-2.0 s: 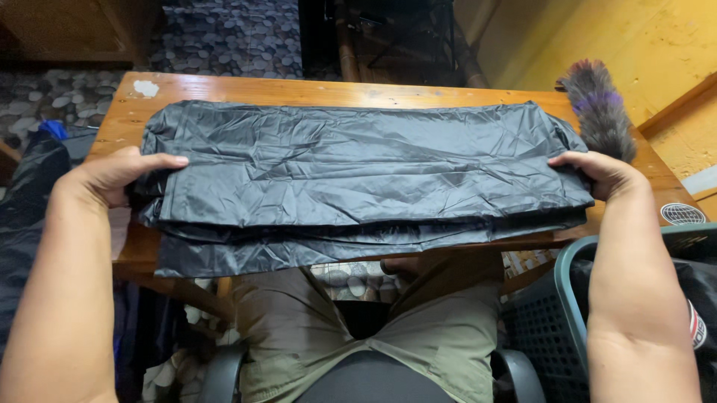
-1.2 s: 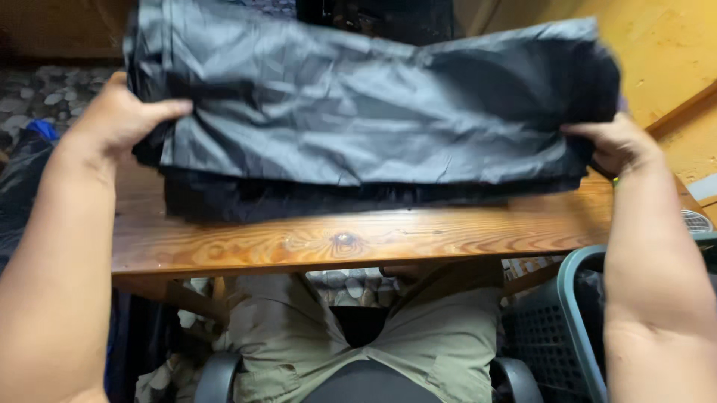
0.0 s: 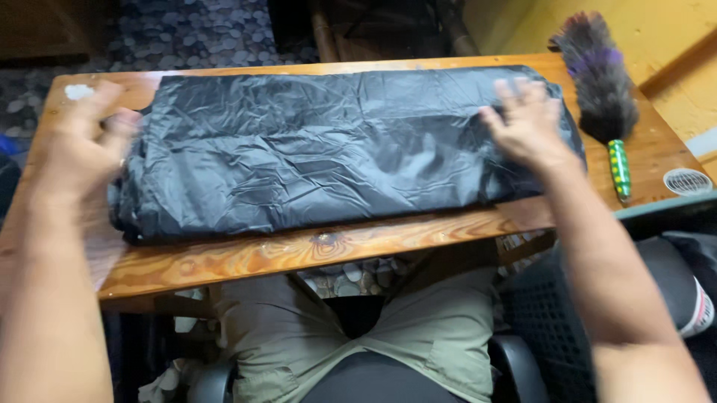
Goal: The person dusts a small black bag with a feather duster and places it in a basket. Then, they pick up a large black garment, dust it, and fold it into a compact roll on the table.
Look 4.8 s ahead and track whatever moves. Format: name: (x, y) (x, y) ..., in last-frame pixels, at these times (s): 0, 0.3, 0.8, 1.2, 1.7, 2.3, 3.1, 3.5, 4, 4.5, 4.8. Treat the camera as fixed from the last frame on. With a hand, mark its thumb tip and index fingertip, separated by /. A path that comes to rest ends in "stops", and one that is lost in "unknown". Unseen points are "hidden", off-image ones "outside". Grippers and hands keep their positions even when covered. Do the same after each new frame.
large black garment: (347, 151) (345, 143) (344, 144) (347, 146) (357, 142) (353, 145) (362, 144) (359, 148) (347, 140) (355, 144) (343, 148)
feather duster with green handle: (603, 98) (603, 98) (603, 98) (599, 94) (618, 62) (436, 177) (178, 256) (206, 235) (384, 161) (458, 143) (364, 172)
left hand: (133, 123)/(132, 99) (215, 160)/(191, 130) (212, 158)/(189, 128) (201, 154)/(181, 130) (151, 149)/(143, 139) (153, 152)/(138, 141) (92, 128)/(94, 120) (128, 136)/(107, 105) (194, 163)/(183, 139) stops
right hand: (483, 111)/(499, 84) (497, 116)/(511, 100) (512, 101)/(520, 76) (590, 127)/(613, 122) (601, 111)/(594, 111) (431, 226)/(430, 237) (287, 298)/(274, 278) (284, 303)/(272, 275) (439, 222)/(430, 207) (467, 226)/(467, 217) (422, 230)/(417, 220)

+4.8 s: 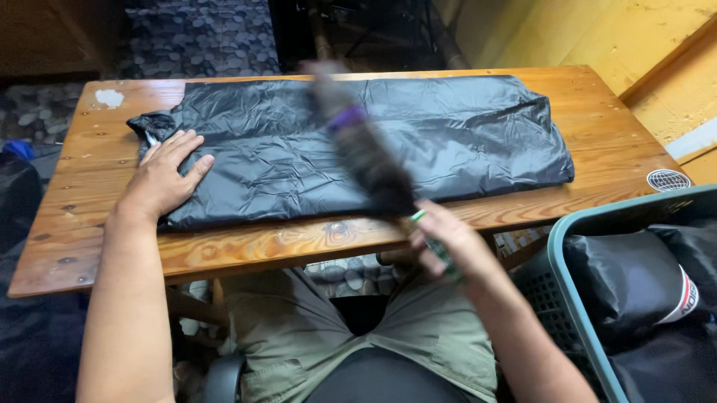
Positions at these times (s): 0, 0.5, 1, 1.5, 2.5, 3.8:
large black garment: (347, 151) (358, 145) (366, 148) (352, 152) (347, 123) (354, 144)
feather duster with green handle: (372, 160) (575, 99) (568, 85) stops
left hand: (209, 161)/(203, 139) (206, 157)/(200, 136) (199, 103)/(194, 76) (207, 93)/(201, 83) (165, 83)/(171, 69) (337, 210)/(330, 152)
right hand: (424, 217)/(418, 209) (585, 148)/(586, 147) (578, 111)/(584, 92) (472, 81)/(457, 65) (505, 74)/(507, 66) (448, 199)/(436, 152)

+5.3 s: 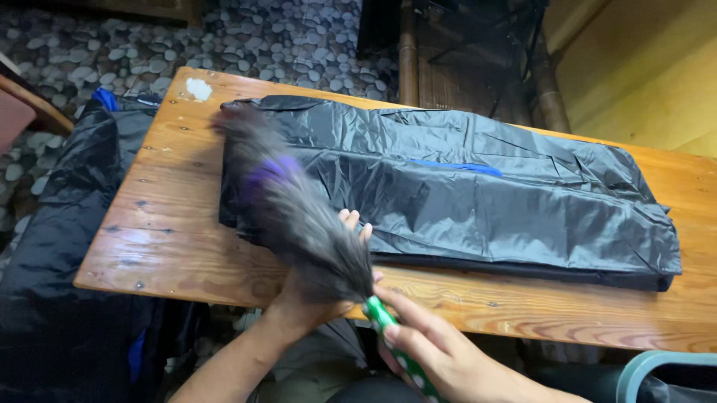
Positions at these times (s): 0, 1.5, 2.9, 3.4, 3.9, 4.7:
large black garment: (443, 193) (421, 190) (431, 194) (438, 190) (440, 172) (440, 183)
feather duster with green handle: (308, 229) (694, 245) outside outside outside outside
left hand: (369, 272)/(373, 233) (380, 274)/(370, 227) (339, 249)/(365, 212) (347, 182)/(360, 171) (369, 107)/(373, 43) (299, 112)/(249, 100)
right hand: (395, 330)/(374, 285) (629, 320)/(634, 302) (707, 295)/outside outside (669, 219)/(693, 205) (618, 174)/(627, 189)

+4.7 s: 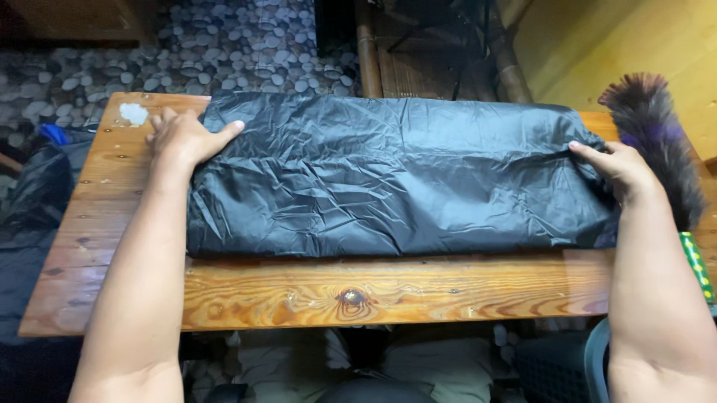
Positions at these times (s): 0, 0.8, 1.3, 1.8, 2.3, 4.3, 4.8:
large black garment: (398, 176) (399, 191) (399, 159) (405, 156) (385, 188) hidden hidden
feather duster with green handle: (663, 162) (663, 162) (663, 162) (663, 162) (663, 162) (591, 247) (324, 304)
left hand: (243, 124)/(191, 118) (233, 140)/(227, 135) (208, 106)/(208, 85) (175, 158)/(197, 161) (191, 219)/(223, 178) unknown
right hand: (570, 144)/(582, 158) (577, 161)/(576, 160) (605, 145)/(606, 117) (644, 157)/(637, 158) (563, 244)/(552, 190) (551, 278)/(545, 296) (344, 342)/(328, 325)

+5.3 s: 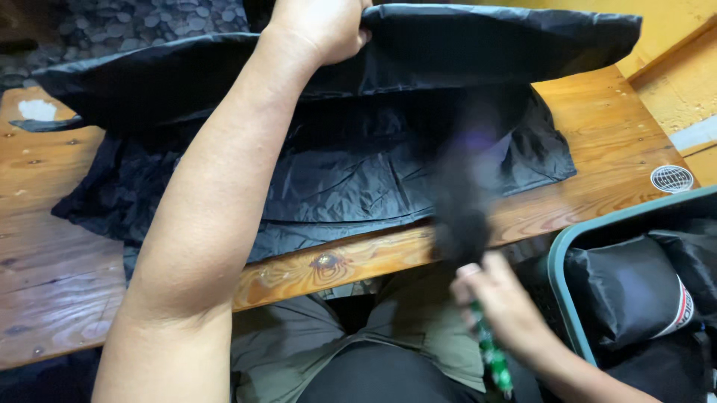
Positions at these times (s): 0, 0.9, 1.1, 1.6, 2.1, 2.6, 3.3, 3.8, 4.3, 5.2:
large black garment: (342, 129) (343, 140) (338, 142) (323, 145) (353, 144) (343, 145) (339, 148) (345, 147) (347, 146) (332, 146)
feather duster with green handle: (465, 207) (331, 253) (428, 208) (578, 158) (304, 199) (211, 228) (593, 93) (581, 81) (501, 67) (501, 67)
left hand: (365, 32)/(359, 22) (370, 58)/(361, 53) (363, 68)/(359, 63) (382, 202)/(365, 171) (336, 237)/(341, 222) (287, 239)/(282, 206) (299, 252)/(283, 212) (271, 220)/(253, 185) (247, 184)/(212, 140) (229, 289)/(211, 209)
right hand: (464, 270)/(471, 278) (400, 312)/(377, 293) (466, 261)/(470, 267) (580, 229)/(585, 234) (415, 273)/(396, 232) (329, 293)/(306, 252) (610, 151)/(621, 131) (607, 118)/(608, 94) (476, 139)/(474, 113) (474, 198)/(430, 165)

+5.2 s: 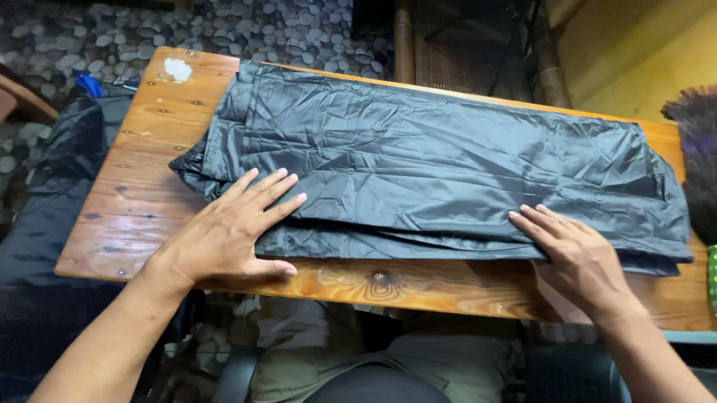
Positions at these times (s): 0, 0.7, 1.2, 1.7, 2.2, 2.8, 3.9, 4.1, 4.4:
large black garment: (437, 174) (429, 173) (427, 171) (439, 159) (440, 148) (435, 159) (436, 157) (423, 154) (423, 151)
left hand: (294, 274)/(302, 196) (235, 221)/(253, 175) (243, 181)/(245, 159) (242, 130)/(244, 118) (246, 125)/(246, 128) (258, 126)/(229, 133) (263, 129)/(254, 133) (262, 122)/(224, 94) (341, 123)/(344, 92)
right hand: (551, 263)/(514, 216) (582, 236)/(559, 212) (574, 221)/(556, 218) (656, 208)/(658, 200) (656, 192)/(655, 180) (638, 173)/(660, 193) (460, 142)/(468, 116) (459, 139)/(464, 119) (455, 138)/(462, 120)

